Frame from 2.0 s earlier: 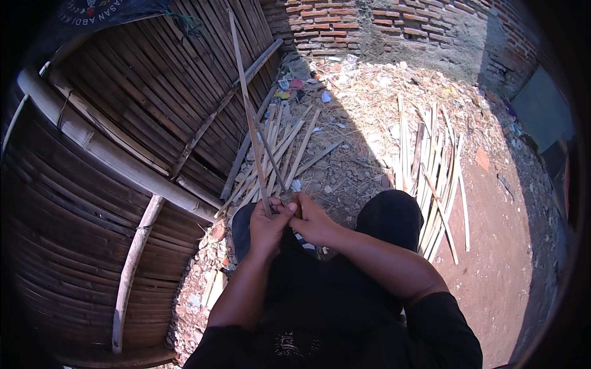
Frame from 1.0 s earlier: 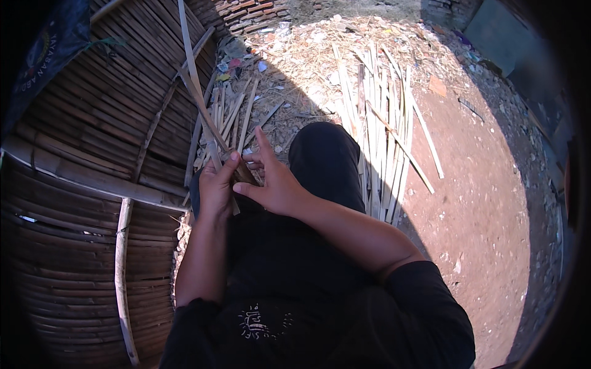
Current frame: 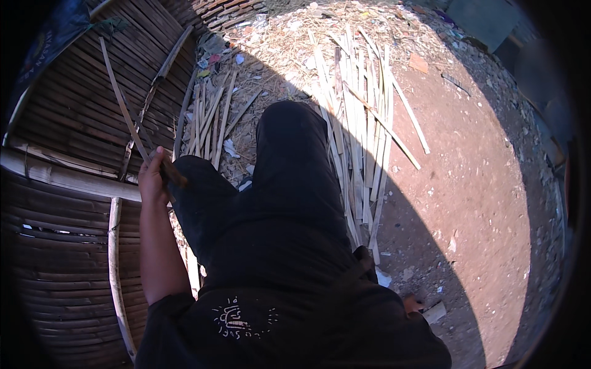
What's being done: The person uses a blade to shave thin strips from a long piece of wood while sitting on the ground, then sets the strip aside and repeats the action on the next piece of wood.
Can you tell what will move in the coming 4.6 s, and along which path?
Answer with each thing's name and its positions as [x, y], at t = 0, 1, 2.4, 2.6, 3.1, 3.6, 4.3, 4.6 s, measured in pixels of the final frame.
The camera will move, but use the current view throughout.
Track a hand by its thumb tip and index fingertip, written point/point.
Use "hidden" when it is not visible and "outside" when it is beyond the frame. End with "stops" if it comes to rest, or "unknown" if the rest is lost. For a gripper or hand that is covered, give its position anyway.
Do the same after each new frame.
machete with wooden handle: [155, 150] [159, 151] [157, 143] [163, 153] [166, 123] [174, 95] [190, 80] [173, 155]
thin bamboo strip: [127, 115] [130, 112] [131, 106] [133, 111] [140, 95] [150, 75] [149, 112] [183, 114]
left hand: [160, 148]/[162, 153] [165, 150]/[166, 156] [167, 149]/[167, 157] [170, 151]/[169, 159] [182, 151]/[177, 149] [184, 136]/[179, 131] [160, 186]/[169, 193] [180, 186]/[182, 198]
right hand: [416, 295]/[427, 307] [409, 303]/[417, 317] [427, 314]/[435, 328] [446, 276]/[460, 283] [270, 144]/[282, 105] [183, 151]/[171, 121] [223, 97]/[220, 71] [208, 146]/[208, 133]

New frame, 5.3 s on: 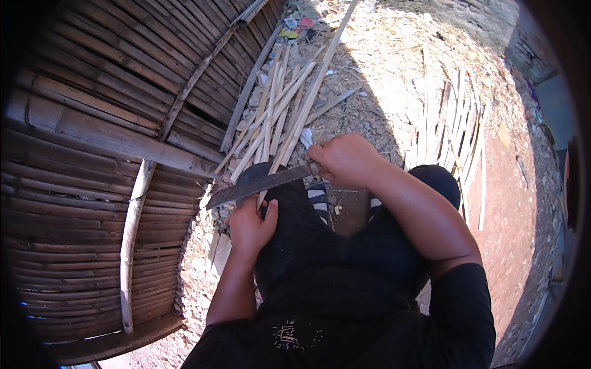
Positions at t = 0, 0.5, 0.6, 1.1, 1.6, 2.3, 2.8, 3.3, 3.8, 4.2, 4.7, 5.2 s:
machete with wooden handle: [271, 182] [278, 165] [278, 172] [283, 162] [319, 85] [311, 99] [334, 72] [281, 171] [314, 94] [317, 84] [284, 178] [307, 106]
right hand: [322, 169]/[326, 152] [332, 161]/[333, 144] [335, 162]/[335, 145] [336, 159]/[335, 143] [355, 120]/[364, 107] [354, 127]/[360, 116] [362, 112]/[371, 102] [335, 165]/[339, 148] [353, 127]/[360, 115] [354, 120]/[365, 111] [332, 169]/[335, 152] [348, 134]/[359, 122]

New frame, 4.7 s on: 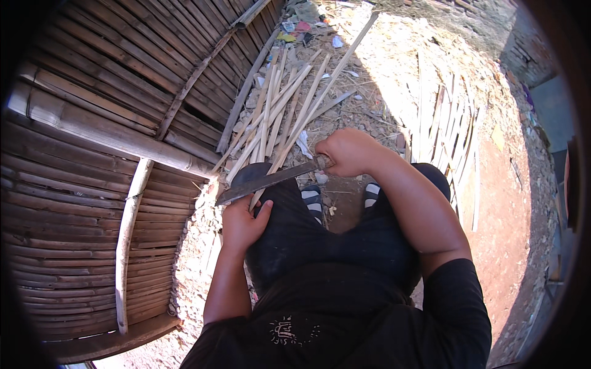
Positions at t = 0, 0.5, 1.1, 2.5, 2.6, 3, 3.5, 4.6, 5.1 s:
machete with wooden handle: [279, 177] [302, 108] [326, 83] [276, 169] [275, 173] [285, 139] [296, 121] [311, 89] [290, 140]
right hand: [326, 169]/[330, 153] [342, 135]/[353, 124] [355, 118]/[365, 111] [324, 168]/[327, 154] [324, 166]/[326, 152] [332, 154]/[338, 141] [339, 141]/[347, 129] [349, 123]/[359, 113] [336, 144]/[346, 130]

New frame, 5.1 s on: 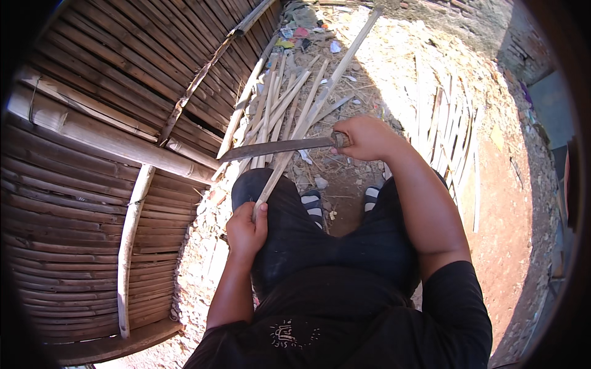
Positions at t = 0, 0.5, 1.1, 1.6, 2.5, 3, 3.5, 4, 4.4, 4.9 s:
machete with wooden handle: [288, 146] [367, 41] [459, 87] [453, 126] [436, 179] [524, 79] outside [265, 173] [269, 160] [277, 159]
thin bamboo strip: [314, 111] [252, 79] [272, 114] stops
long pale bamboo strip: hidden hidden hidden hidden [432, 192] [473, 91] [302, 44] [280, 90] [294, 100] [304, 104]
left hand: [263, 204]/[257, 209] [224, 159]/[212, 159] [213, 201]/[214, 202] [213, 189]/[215, 193] [213, 189]/[217, 190] [363, 211]/[359, 179] [315, 161]/[326, 165] [267, 202]/[261, 203] [271, 202]/[262, 204] [274, 203]/[263, 205]
right hand: [334, 149]/[344, 135] [368, 89]/[380, 95] [444, 130]/[448, 137] [406, 212]/[412, 213] [430, 215]/[433, 212] [465, 113]/[470, 115] [352, 80]/[363, 78] [320, 167]/[317, 152] [325, 162]/[323, 146] [325, 164]/[327, 149]

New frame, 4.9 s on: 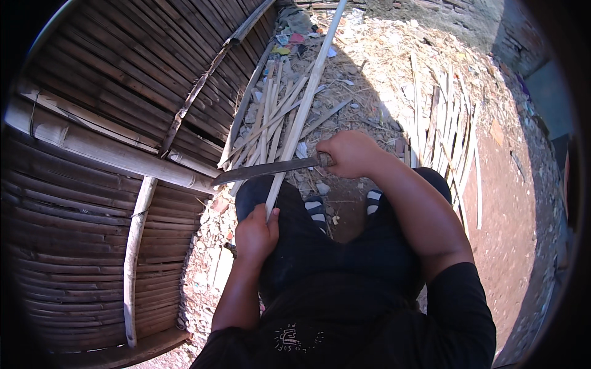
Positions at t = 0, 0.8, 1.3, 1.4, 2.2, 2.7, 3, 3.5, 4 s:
machete with wooden handle: [277, 167] [273, 162] [274, 179] [281, 150] [315, 99] [299, 120] [279, 179] [281, 155] [298, 115]
long pale bamboo strip: [301, 111] [300, 114] [312, 113] [304, 113] [310, 114] [302, 117] [304, 122] [300, 124] [290, 125]
left hand: [276, 210]/[265, 213] [278, 213]/[263, 216] [282, 215]/[264, 218] [282, 214]/[263, 218] [283, 215]/[264, 218] [254, 254]/[243, 255] [250, 262]/[244, 265] [247, 258]/[242, 264] [247, 258]/[242, 261]
right hand: [325, 170]/[326, 155] [322, 168]/[323, 153] [323, 177]/[324, 162] [325, 164]/[329, 149] [346, 132]/[351, 118] [341, 143]/[344, 130] [329, 170]/[328, 154] [329, 163]/[331, 148] [335, 142]/[339, 125]

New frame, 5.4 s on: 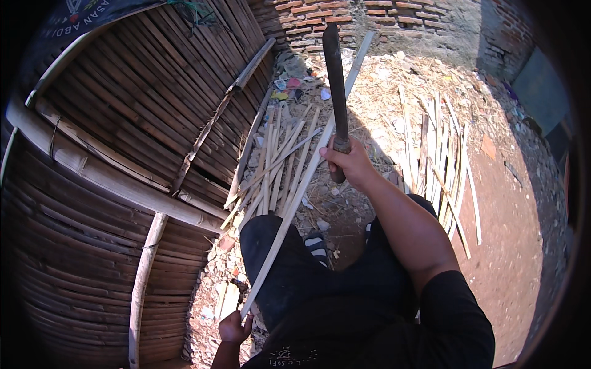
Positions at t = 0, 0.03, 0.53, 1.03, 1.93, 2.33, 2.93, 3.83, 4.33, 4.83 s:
machete with wooden handle: [338, 101] [339, 102] [299, 113] [289, 151] [322, 118] [301, 146] [302, 142] [290, 188] [296, 166] [307, 140]
long pale bamboo strip: [309, 171] [311, 171] [310, 146] [283, 156] [298, 179] [292, 182] [293, 192] stops
left hand: [253, 317]/[241, 317] [254, 319]/[240, 316] [285, 244]/[268, 228] [260, 245]/[262, 248] [259, 250]/[258, 258] [253, 256]/[256, 272] [249, 267]/[252, 286] [258, 270]/[262, 289] stops
right hand: [319, 150]/[331, 153] [319, 151]/[331, 154] [299, 179]/[311, 177] [331, 169]/[340, 157] [347, 151]/[355, 142] [340, 165]/[342, 152] [338, 166]/[342, 156] [332, 186]/[333, 173] [335, 178]/[338, 165] [343, 163]/[348, 152]

